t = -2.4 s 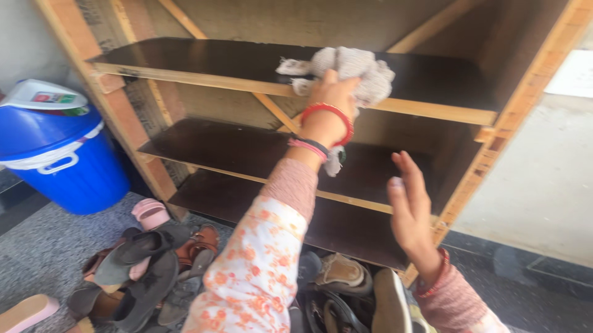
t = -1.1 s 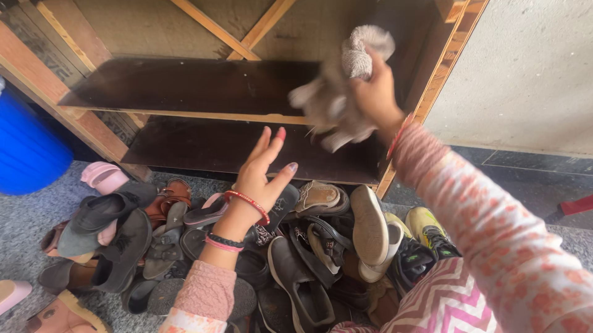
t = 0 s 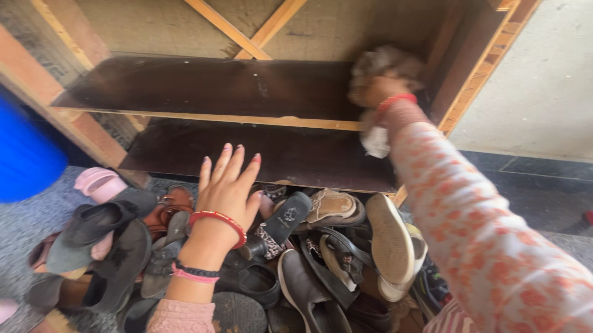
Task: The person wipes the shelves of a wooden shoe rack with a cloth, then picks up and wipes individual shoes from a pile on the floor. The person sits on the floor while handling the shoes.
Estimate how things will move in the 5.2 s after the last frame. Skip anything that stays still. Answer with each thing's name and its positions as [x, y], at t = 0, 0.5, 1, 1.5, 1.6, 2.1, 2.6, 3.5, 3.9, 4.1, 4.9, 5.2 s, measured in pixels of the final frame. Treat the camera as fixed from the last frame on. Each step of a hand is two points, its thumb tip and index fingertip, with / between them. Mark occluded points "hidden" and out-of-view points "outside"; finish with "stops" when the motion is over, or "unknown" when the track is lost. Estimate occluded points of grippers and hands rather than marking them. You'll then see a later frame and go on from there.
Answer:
beige cleaning cloth: [382, 79] [328, 77] [388, 98] [391, 92] [390, 98] [391, 94] [337, 97] [397, 58] [241, 87] [317, 72] [322, 93] [401, 70]
left hand: [259, 194]/[258, 156] [263, 186]/[262, 150] [260, 188]/[259, 152] [259, 192]/[257, 154] [258, 192]/[256, 154] [262, 192]/[261, 154] [257, 197]/[256, 161] [246, 209]/[244, 177] [248, 207]/[247, 175] [246, 207]/[245, 176] [262, 203]/[262, 173] [254, 205]/[253, 176]
right hand: [354, 95]/[368, 82] [311, 98]/[312, 82] [382, 115]/[386, 101] [383, 108]/[387, 96] [383, 118]/[387, 104] [378, 116]/[386, 108] [352, 73]/[348, 67] [372, 80]/[381, 65] [258, 114]/[247, 96] [326, 101]/[325, 85] [340, 127]/[331, 103] [392, 97]/[394, 78]

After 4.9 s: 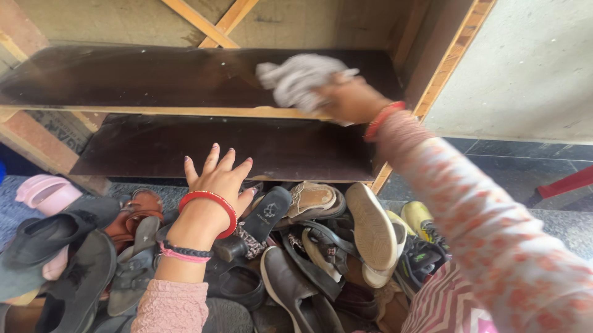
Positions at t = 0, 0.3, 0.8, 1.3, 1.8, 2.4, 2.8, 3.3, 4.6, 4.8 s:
beige cleaning cloth: [306, 81] [381, 60] [279, 83] [287, 66] [216, 58] [321, 59] [221, 60] [287, 62] [273, 59] [186, 62]
left hand: [251, 193]/[249, 162] [242, 196]/[239, 166] [278, 156]/[271, 124] [335, 79]/[310, 53] [236, 67]/[227, 52] [337, 76]/[339, 58] [220, 65]/[211, 51] [302, 76]/[303, 69] [285, 74]/[284, 57] [208, 76]/[203, 60]
right hand: [324, 115]/[315, 92] [373, 86]/[374, 68] [290, 77]/[293, 56] [363, 84]/[362, 63] [353, 96]/[355, 74] [349, 100]/[352, 77] [351, 100]/[355, 76] [349, 102]/[354, 78] [354, 100]/[357, 77] [354, 99]/[358, 75]

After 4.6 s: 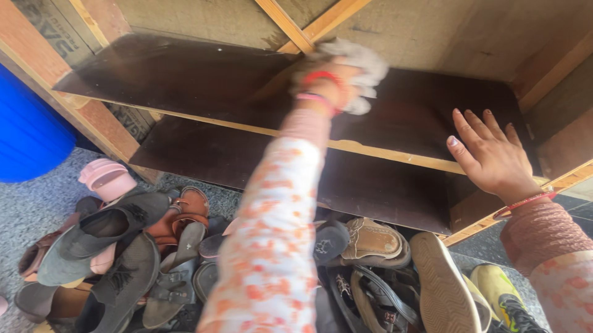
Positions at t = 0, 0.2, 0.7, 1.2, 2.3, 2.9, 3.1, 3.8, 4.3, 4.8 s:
beige cleaning cloth: [347, 70] [245, 64] [319, 97] [224, 81] [102, 66] [237, 58] [146, 49] [185, 49] [192, 49] [89, 62]
left hand: [360, 91]/[362, 68] [266, 83]/[263, 62] [343, 121]/[342, 105] [245, 99]/[243, 81] [137, 75]/[126, 59] [240, 71]/[244, 58] [160, 51]/[155, 49] [194, 58]/[191, 47] [214, 67]/[215, 52] [123, 72]/[120, 57]
right hand: [452, 143]/[459, 110] [452, 142]/[461, 108] [449, 135]/[455, 102] [454, 132]/[459, 100] [295, 152]/[284, 107] [296, 152]/[285, 112] stops

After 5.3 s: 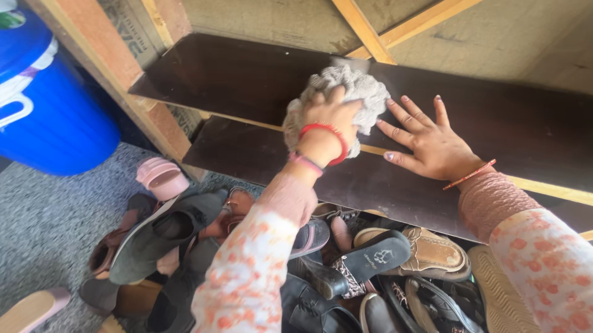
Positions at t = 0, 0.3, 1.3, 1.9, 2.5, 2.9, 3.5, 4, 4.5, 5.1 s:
beige cleaning cloth: [339, 102] [184, 72] [187, 61] [310, 58] [337, 71] [214, 57] [331, 85] [287, 68] [487, 114] [391, 90]
left hand: [350, 128]/[355, 105] [227, 93]/[221, 72] [241, 68]/[233, 56] [312, 62]/[303, 59] [345, 83]/[350, 66] [241, 69]/[231, 52] [338, 100]/[342, 85] [313, 97]/[304, 75] [496, 159]/[502, 132] [416, 110]/[415, 93]
right hand: [388, 159]/[379, 121] [387, 159]/[379, 121] [387, 158]/[380, 119] [383, 158]/[376, 119] [383, 155]/[377, 116] [384, 156]/[377, 116] [386, 155]/[392, 103] [383, 150]/[391, 95] [572, 153]/outside [555, 154]/[582, 119]

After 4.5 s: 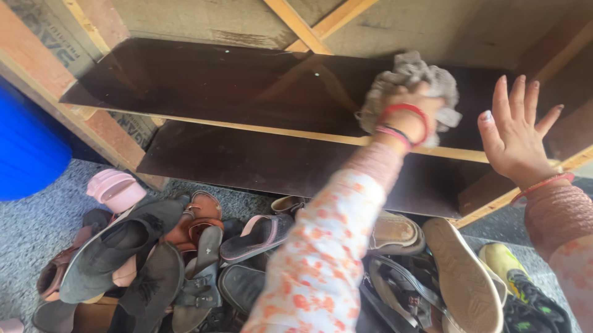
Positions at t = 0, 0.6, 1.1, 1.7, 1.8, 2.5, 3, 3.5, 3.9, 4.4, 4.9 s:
beige cleaning cloth: [410, 93] [320, 80] [342, 82] [402, 102] [398, 97] [253, 85] [81, 85] [287, 82] [254, 66] [331, 68] [423, 91]
left hand: [423, 134]/[426, 108] [346, 96]/[344, 81] [373, 97]/[376, 85] [417, 120]/[426, 103] [402, 114]/[405, 96] [264, 109]/[266, 93] [117, 92]/[104, 78] [312, 108]/[310, 91] [264, 77]/[251, 58] [361, 104]/[355, 77] [439, 118]/[451, 96]
right hand: [477, 119]/[497, 79] [465, 122]/[484, 87] [487, 120]/[518, 84] [479, 125]/[504, 87] [484, 124]/[506, 87] [479, 123]/[495, 91] [478, 122]/[492, 92] [466, 125]/[484, 90] [462, 126]/[484, 89] [461, 124]/[484, 84] [513, 212]/[520, 169]

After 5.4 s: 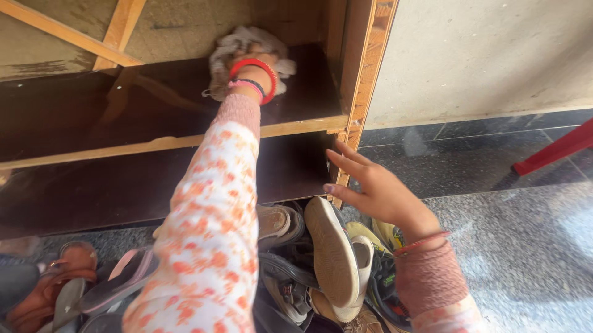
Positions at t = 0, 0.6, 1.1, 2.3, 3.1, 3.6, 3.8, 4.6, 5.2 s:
beige cleaning cloth: [250, 59] [284, 64] [290, 98] [208, 70] [292, 68] [152, 94] [258, 89] [164, 99] [22, 111]
left hand: [275, 84]/[277, 62] [315, 90]/[311, 78] [318, 122]/[318, 107] [202, 48]/[196, 23] [351, 101]/[343, 69] [224, 105]/[214, 78] [292, 114]/[289, 85] [188, 111]/[183, 96] [49, 125]/[42, 108]
right hand: [329, 191]/[330, 151] [345, 196]/[346, 152] [351, 196]/[353, 154] [348, 197]/[354, 149] [344, 198]/[345, 153] [322, 210]/[322, 162] [310, 211]/[307, 162] [266, 218]/[268, 171] [198, 165]/[202, 134]

